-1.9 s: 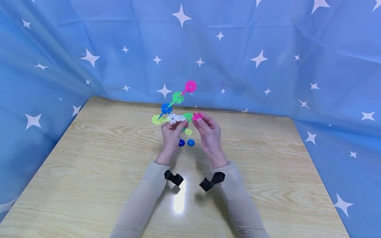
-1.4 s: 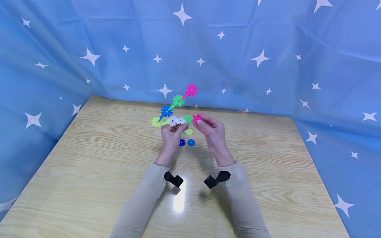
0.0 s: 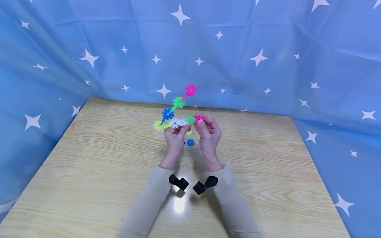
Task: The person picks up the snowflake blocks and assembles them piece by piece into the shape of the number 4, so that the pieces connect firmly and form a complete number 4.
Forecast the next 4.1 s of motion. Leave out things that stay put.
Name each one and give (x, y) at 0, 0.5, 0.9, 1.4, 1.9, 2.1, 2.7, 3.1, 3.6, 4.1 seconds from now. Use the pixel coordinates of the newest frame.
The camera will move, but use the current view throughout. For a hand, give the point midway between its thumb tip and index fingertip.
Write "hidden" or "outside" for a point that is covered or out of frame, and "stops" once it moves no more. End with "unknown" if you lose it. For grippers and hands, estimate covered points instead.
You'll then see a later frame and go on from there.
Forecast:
multicolored snowflake block assembly: (174, 123) (174, 123) (175, 121) (171, 118) (169, 119) (169, 119) (168, 117) (165, 117) (156, 114) (156, 114)
pink snowflake block: (200, 120) (199, 120) (199, 117) (196, 114) (194, 115) (194, 114) (191, 115) (190, 115) (181, 113) (180, 114)
left hand: (194, 123) (193, 123) (193, 120) (188, 116) (186, 116) (186, 116) (187, 117) (185, 117) (176, 115) (175, 115)
right hand: (206, 118) (205, 119) (204, 116) (202, 112) (200, 112) (200, 112) (197, 115) (195, 116) (197, 124) (192, 130)

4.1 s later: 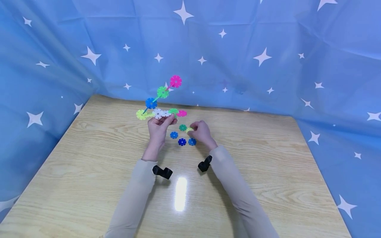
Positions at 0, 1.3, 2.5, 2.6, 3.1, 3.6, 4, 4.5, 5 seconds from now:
multicolored snowflake block assembly: (158, 113) (161, 115) (166, 114) (167, 114) (169, 120) (167, 121) stops
pink snowflake block: (182, 114) (184, 116) (190, 117) (191, 118) (193, 118) (190, 117) (186, 115) (184, 115) (187, 117)
yellow snowflake block: (190, 130) (194, 117) (197, 119) (198, 118) (200, 118) (197, 116) (193, 115) stops
left hand: (177, 115) (180, 118) (183, 115) (183, 115) (185, 119) (183, 119) (178, 116) stops
right hand: (194, 129) (202, 116) (205, 117) (205, 117) (207, 113) (205, 120) (197, 139) (197, 144) (199, 138)

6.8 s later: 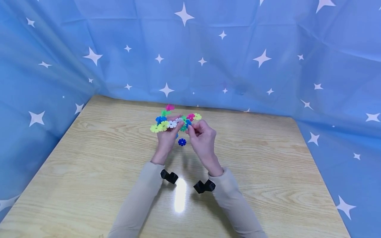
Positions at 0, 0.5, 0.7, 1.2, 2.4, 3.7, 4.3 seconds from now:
multicolored snowflake block assembly: (172, 124) (171, 122) (169, 123) (161, 121) (162, 122) stops
pink snowflake block: (191, 117) (191, 112) (189, 113) (180, 111) (181, 113) (184, 113) (185, 115)
yellow snowflake block: (197, 117) (198, 111) (196, 111) (187, 109) (188, 110) (189, 111) (191, 113)
blue snowflake block: (188, 123) (187, 121) (185, 121) (177, 120) (178, 121) (181, 123) (181, 124)
dark blue snowflake block: (182, 142) (182, 142) (182, 142) (182, 142) (187, 139) (184, 130) (184, 132)
left hand: (187, 119) (186, 115) (184, 115) (176, 113) (177, 114) (180, 116) (181, 117)
right hand: (194, 127) (193, 125) (191, 126) (188, 142) (193, 137) (192, 128) (191, 130)

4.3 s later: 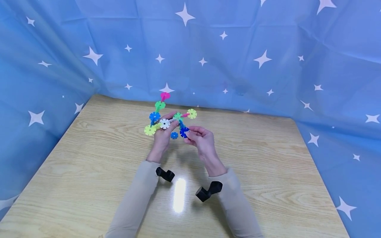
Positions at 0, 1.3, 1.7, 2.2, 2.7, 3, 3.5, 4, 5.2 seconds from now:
multicolored snowflake block assembly: (164, 124) (167, 123) (169, 121) (163, 118) (158, 116) (158, 116) (158, 116) (157, 116) (163, 117)
yellow snowflake block: (192, 114) (197, 116) (199, 119) (194, 117) (190, 115) (189, 114) (189, 115) (188, 115) (193, 118)
blue snowflake block: (182, 124) (184, 126) (185, 125) (179, 122) (174, 120) (173, 120) (173, 120) (173, 120) (178, 122)
dark blue snowflake block: (185, 132) (185, 133) (185, 132) (179, 128) (173, 126) (173, 126) (173, 126) (172, 126) (176, 127)
green snowflake block: hidden hidden hidden hidden (183, 127) (183, 128) (182, 127) (182, 128) (186, 108)
right hand: (191, 130) (191, 132) (192, 132) (188, 133) (187, 125) (182, 126) (185, 127) (186, 128) (192, 105)

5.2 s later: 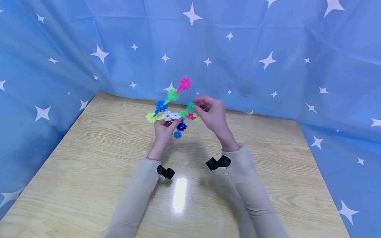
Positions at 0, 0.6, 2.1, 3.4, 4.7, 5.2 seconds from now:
green snowflake block: (191, 107) (186, 112) (182, 109) (177, 106) (178, 106) (182, 108)
blue snowflake block: (177, 134) (177, 134) (177, 134) (177, 134) (190, 130) (202, 114)
right hand: (197, 104) (191, 108) (187, 111) (186, 131) (195, 130) (208, 113)

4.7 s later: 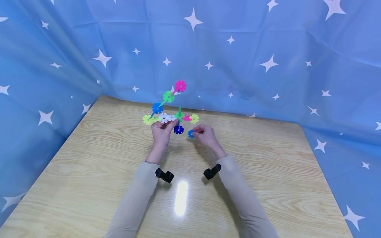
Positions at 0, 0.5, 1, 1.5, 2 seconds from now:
multicolored snowflake block assembly: (164, 118) (167, 118) (171, 120) (172, 120) (174, 122)
pink snowflake block: (187, 118) (190, 119) (194, 122) (195, 123) (195, 126)
yellow snowflake block: (195, 119) (197, 120) (201, 123) (203, 124) (202, 128)
blue snowflake block: (179, 123) (182, 124) (186, 126) (187, 127) (187, 130)
dark blue snowflake block: (179, 130) (181, 130) (184, 132) (185, 133) (185, 136)
green snowflake block: (180, 110) (183, 111) (188, 113) (189, 115) (190, 118)
blue snowflake block: (191, 134) (203, 117) (197, 105) (194, 107) (193, 111)
left hand: (181, 120) (184, 120) (188, 122) (189, 123) (189, 126)
right hand: (197, 133) (209, 116) (205, 103) (201, 103) (197, 107)

